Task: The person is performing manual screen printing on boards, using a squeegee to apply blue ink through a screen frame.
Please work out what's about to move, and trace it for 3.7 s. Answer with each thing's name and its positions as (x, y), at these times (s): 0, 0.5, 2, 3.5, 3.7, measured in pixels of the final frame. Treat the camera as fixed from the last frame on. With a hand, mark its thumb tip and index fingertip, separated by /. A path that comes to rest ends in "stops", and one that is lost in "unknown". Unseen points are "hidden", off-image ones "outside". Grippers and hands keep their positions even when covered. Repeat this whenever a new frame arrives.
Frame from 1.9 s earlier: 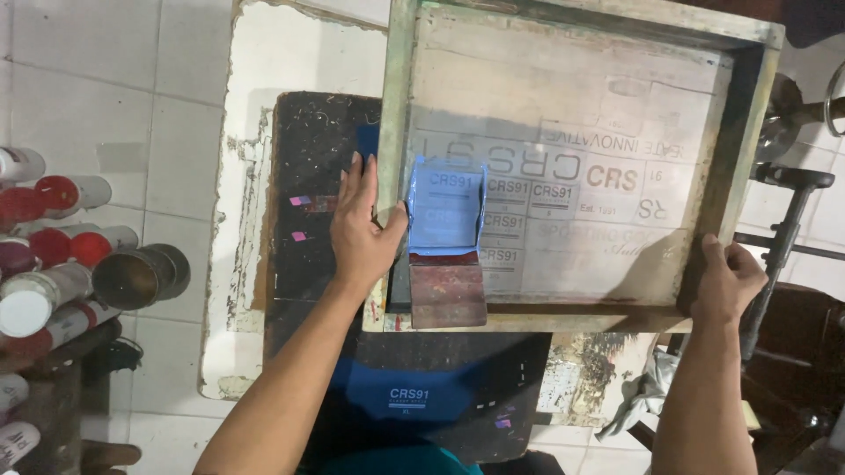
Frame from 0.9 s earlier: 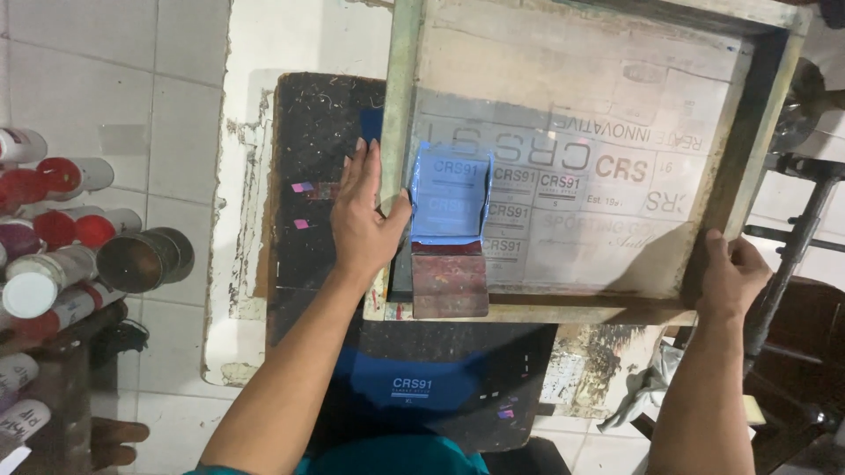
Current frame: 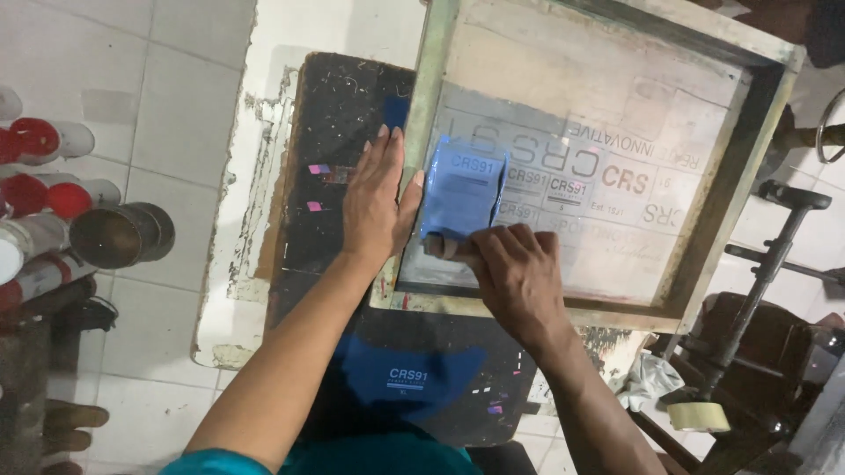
small reddish-brown squeegee: (457, 248) (479, 151) (466, 238) (449, 281) (448, 282)
right hand: (471, 254)/(474, 251) (498, 154)/(497, 156) (488, 248)/(474, 229) (703, 256)/(700, 279) (718, 262)/(718, 297)

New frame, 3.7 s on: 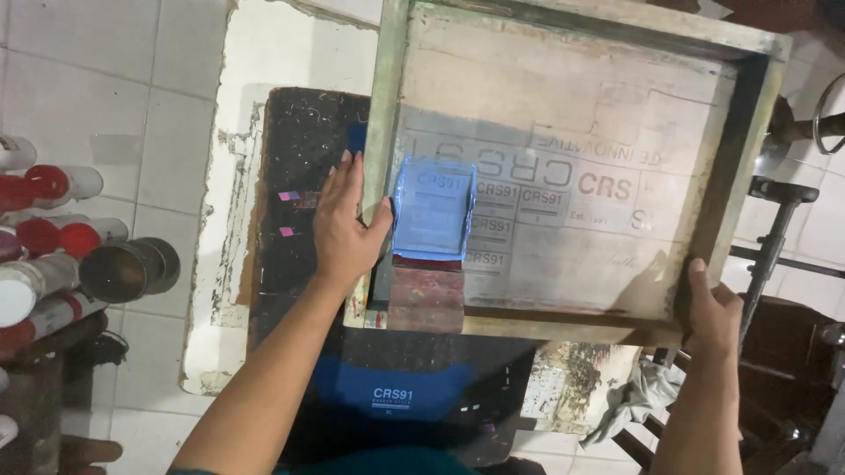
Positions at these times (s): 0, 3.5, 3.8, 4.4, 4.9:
wooden screen printing frame: (557, 172) outside (627, 467) outside (520, 390)
small reddish-brown squeegee: (426, 297) outside outside outside outside
left hand: (386, 202)/(358, 157) outside outside/(436, 429) outside/(504, 452) (353, 440)/(329, 409)
right hand: (698, 261)/(703, 297) outside outside outside (642, 463)/outside

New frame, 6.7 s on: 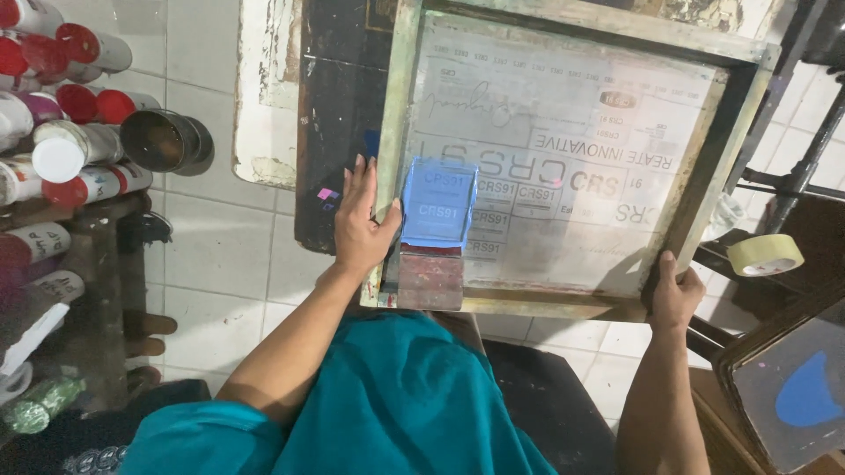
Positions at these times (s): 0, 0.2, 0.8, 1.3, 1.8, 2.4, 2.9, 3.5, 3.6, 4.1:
wooden screen printing frame: (557, 156) (558, 156) (552, 160) (542, 153) stops
small reddish-brown squeegee: (430, 278) (430, 278) (428, 275) (428, 262) (439, 186) (437, 238) (434, 250) (436, 228) (438, 192) (431, 256)
left hand: (397, 202)/(371, 164) (398, 202)/(372, 164) (400, 198)/(386, 160) stops
right hand: (670, 255)/(679, 288) (667, 253)/(676, 287) (427, 306)/(421, 277) (435, 263)/(435, 260) (456, 202)/(449, 186) (451, 234)/(442, 224) (446, 262)/(434, 244) (453, 237)/(446, 229) (458, 203)/(452, 197) (446, 275)/(432, 251)

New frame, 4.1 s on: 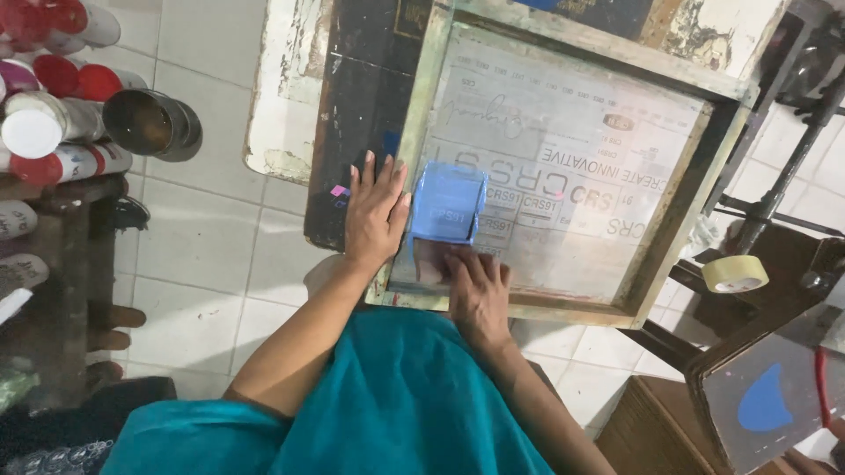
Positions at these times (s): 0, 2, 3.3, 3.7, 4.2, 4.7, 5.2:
wooden screen printing frame: (557, 166) (754, 185) outside outside outside outside outside
small reddish-brown squeegee: (444, 261) (573, 260) (511, 44) (511, 44) (511, 44) (511, 44) outside
left hand: (410, 198)/(407, 165) (591, 133)/(596, 72) outside stops
right hand: (456, 280)/(444, 257) outside (781, 57)/(778, 80) (775, 60)/(773, 83) (770, 65)/(767, 85) (758, 49)/(812, 31) (523, 15)/outside

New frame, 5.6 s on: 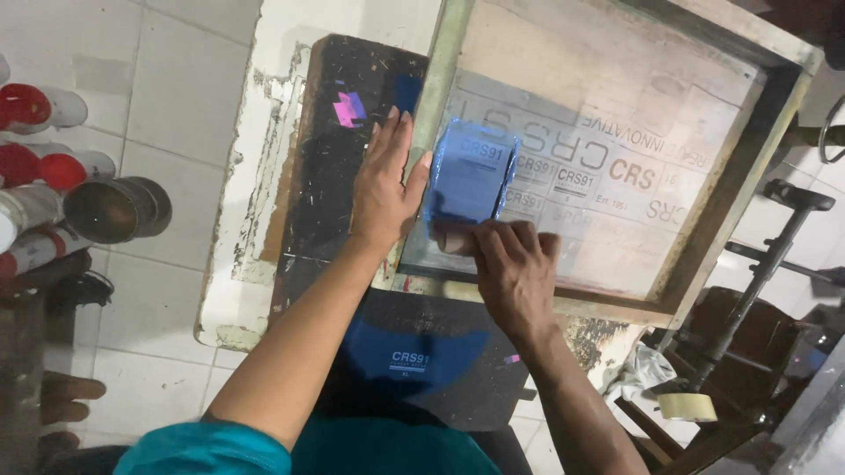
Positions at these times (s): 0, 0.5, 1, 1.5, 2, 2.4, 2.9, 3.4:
small reddish-brown squeegee: (469, 239) (482, 173) (479, 208) (475, 211) (473, 233) (490, 140) (462, 262) (457, 268)
right hand: (473, 241)/(475, 237) (489, 187)/(485, 172) (484, 209)/(478, 206) (492, 219)/(480, 210) (490, 239)/(473, 226) (507, 148)/(503, 154) (465, 287)/(461, 258) (706, 257)/(704, 280)

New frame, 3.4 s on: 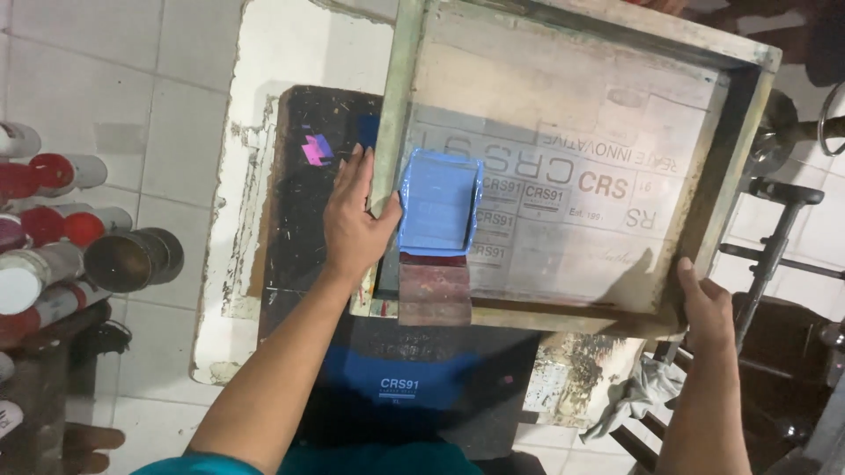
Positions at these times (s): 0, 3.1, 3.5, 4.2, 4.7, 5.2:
wooden screen printing frame: (557, 172) outside (522, 382) (509, 372) stops
small reddish-brown squeegee: (434, 290) outside outside outside stops
left hand: (396, 194)/(369, 150) outside (361, 428)/(336, 397) (358, 423)/(334, 393) stops
right hand: (684, 263)/(689, 286) outside (635, 458)/outside (623, 446)/outside (618, 441)/(622, 463) (615, 438)/(646, 452)

